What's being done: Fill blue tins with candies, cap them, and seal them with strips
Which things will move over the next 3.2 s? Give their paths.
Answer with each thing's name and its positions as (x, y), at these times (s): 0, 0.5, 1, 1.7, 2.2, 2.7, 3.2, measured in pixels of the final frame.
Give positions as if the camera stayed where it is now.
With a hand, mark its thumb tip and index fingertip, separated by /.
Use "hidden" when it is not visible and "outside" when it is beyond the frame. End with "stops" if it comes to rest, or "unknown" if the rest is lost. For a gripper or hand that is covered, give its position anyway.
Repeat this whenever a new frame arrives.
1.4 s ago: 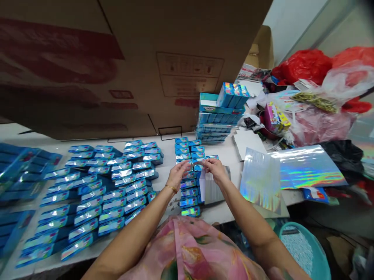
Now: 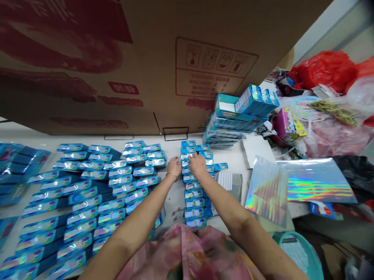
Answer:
holographic sticker sheet: (228, 189) (230, 194) (223, 196) (218, 188) stops
holographic sealing strip: hidden hidden hidden (203, 171) (183, 151) (185, 150) (190, 150)
left hand: (180, 163)/(184, 158) (227, 180)/(224, 177) (214, 180)/(212, 177) (195, 174)/(193, 169) (179, 153)/(177, 149) (180, 151)/(178, 147) (189, 155)/(191, 150)
right hand: (193, 161)/(190, 157) (240, 176)/(234, 171) (234, 183)/(230, 182) (209, 167)/(208, 167) (191, 150)/(190, 151) (192, 148)/(190, 149) (209, 148)/(203, 145)

